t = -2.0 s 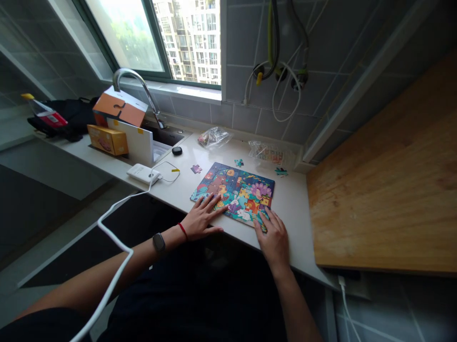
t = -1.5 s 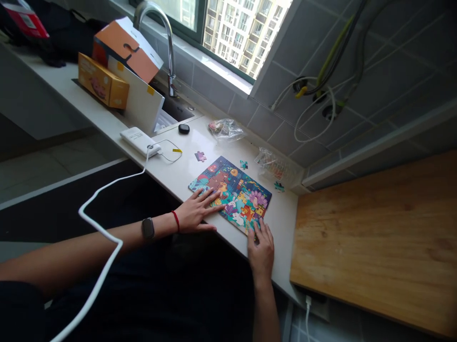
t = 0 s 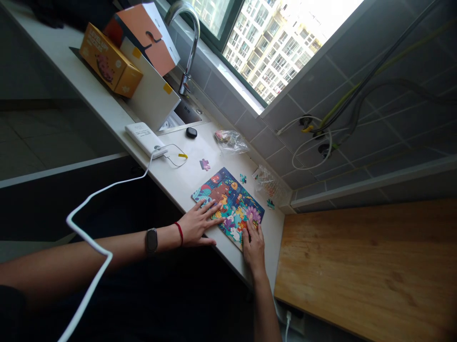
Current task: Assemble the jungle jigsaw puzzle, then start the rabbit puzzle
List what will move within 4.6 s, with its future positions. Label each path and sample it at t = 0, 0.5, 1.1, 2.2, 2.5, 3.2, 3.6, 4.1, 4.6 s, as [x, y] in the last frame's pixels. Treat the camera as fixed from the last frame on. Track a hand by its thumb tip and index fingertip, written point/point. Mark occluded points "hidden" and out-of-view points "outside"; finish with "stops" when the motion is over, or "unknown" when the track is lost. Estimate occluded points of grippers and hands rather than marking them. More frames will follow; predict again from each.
teal and white jigsaw piece: [271, 203] [270, 204] hidden [248, 231] [245, 231] [256, 227] [252, 226] [254, 227] [243, 210]
left hand: [217, 245]/[225, 219] [218, 243]/[226, 219] [218, 244]/[225, 219] [214, 240]/[224, 218] [216, 231]/[225, 218] [249, 228]/[251, 229] [252, 228]/[254, 230] [247, 194]/[248, 199] [246, 192]/[247, 197]
right hand: [244, 229]/[246, 220] [266, 205]/[270, 205] unknown

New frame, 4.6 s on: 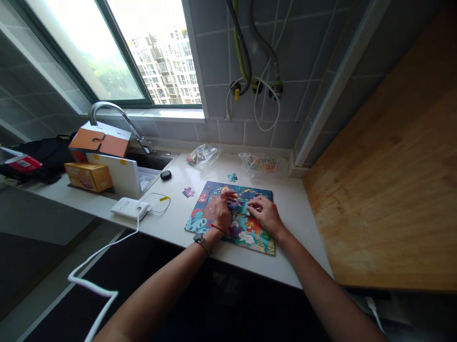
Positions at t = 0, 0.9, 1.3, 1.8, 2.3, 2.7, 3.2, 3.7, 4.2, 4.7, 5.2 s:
teal and white jigsaw piece: [244, 207] [252, 207] [250, 226] [246, 229] [245, 211] [245, 206] [250, 219] [251, 221] hidden hidden hidden
left hand: [221, 192]/[235, 194] [250, 205]/[249, 204] [252, 219]/[250, 224] [248, 222]/[245, 229] [248, 199]/[248, 198] [247, 217]/[243, 197] [249, 231]/[253, 212] [254, 237]/[258, 216] [252, 233]/[258, 220] [251, 232]/[258, 222] [254, 238]/[262, 221]
right hand: [245, 204]/[246, 204] [252, 203]/[252, 191] [258, 193]/[256, 193] [257, 193]/[254, 196] [250, 212]/[244, 204] [249, 214]/[250, 203] [263, 190]/[263, 201] [263, 190]/[261, 199] [261, 191]/[260, 199] stops

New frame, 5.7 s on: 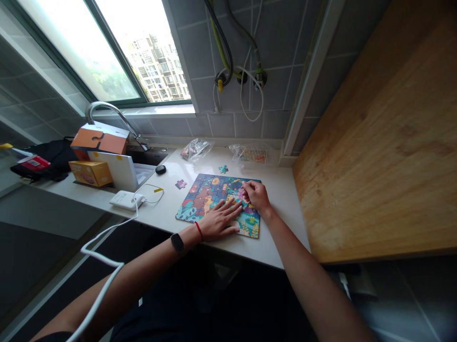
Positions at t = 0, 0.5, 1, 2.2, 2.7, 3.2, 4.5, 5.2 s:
purple jigsaw piece: [181, 184] [181, 184] [178, 184] [230, 192] [232, 195] [249, 195] [256, 187] [246, 191]
left hand: [239, 230]/[245, 207] [201, 187]/[202, 177] [184, 187]/[181, 177] [231, 190]/[235, 190] [234, 188]/[237, 189] [249, 190]/[250, 187] [247, 191]/[251, 193] [246, 191]/[248, 190]
right hand: [241, 180]/[243, 189] [258, 174]/[256, 183] [261, 173]/[259, 182] [257, 174]/[255, 182] [257, 174]/[254, 183] [276, 170]/[258, 181] [258, 177]/[262, 178] [246, 195]/[251, 193]

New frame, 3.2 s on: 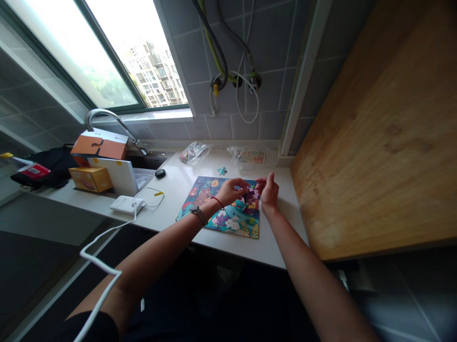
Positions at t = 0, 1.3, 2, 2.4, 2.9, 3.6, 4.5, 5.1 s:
purple jigsaw piece: [248, 196] [255, 188] [244, 193] [243, 196] [249, 200] [246, 197] stops
left hand: [248, 191]/[249, 188] [246, 192]/[250, 194] [245, 192]/[247, 191] [241, 188]/[245, 187] [249, 201]/[250, 189] [223, 174]/[226, 167] [221, 175]/[226, 164] [226, 175]/[232, 171]
right hand: [274, 170]/[257, 182] [257, 178]/[261, 179] [245, 196]/[250, 194] [255, 190]/[261, 182] [260, 186]/[265, 185] [263, 184]/[268, 179] stops

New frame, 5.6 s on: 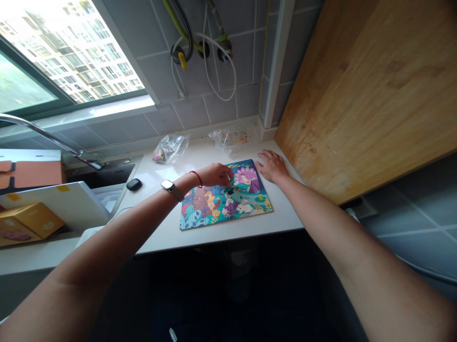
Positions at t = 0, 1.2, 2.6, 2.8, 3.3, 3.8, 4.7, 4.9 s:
teal jigsaw piece: [229, 189] [230, 189] [230, 172] [223, 176] [231, 177] [230, 183] hidden hidden
left hand: [228, 185]/[232, 181] [223, 186]/[232, 190] [229, 172]/[223, 167] [228, 175]/[228, 170] [232, 183]/[234, 172] [229, 186]/[234, 181] [231, 205]/[235, 189] [230, 206]/[234, 191]

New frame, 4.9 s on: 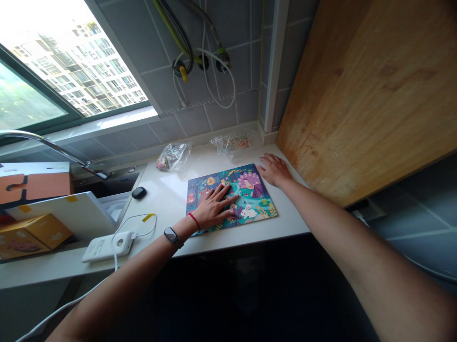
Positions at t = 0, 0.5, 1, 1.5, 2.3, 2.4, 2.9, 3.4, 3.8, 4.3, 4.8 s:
left hand: [234, 212]/[237, 196] [238, 203]/[238, 188] [240, 222]/[239, 198] [236, 227]/[239, 207] [235, 243]/[234, 244] [240, 260]/[236, 262] [229, 269]/[223, 272] [221, 219]/[177, 203] [210, 267]/[185, 231] unknown
right hand: [258, 165]/[259, 159] [258, 166]/[259, 159] [258, 166]/[259, 159] [259, 165]/[259, 160] [269, 178]/[268, 179] [269, 178]/[268, 180] [230, 205]/[227, 196] [191, 273]/[159, 241] unknown

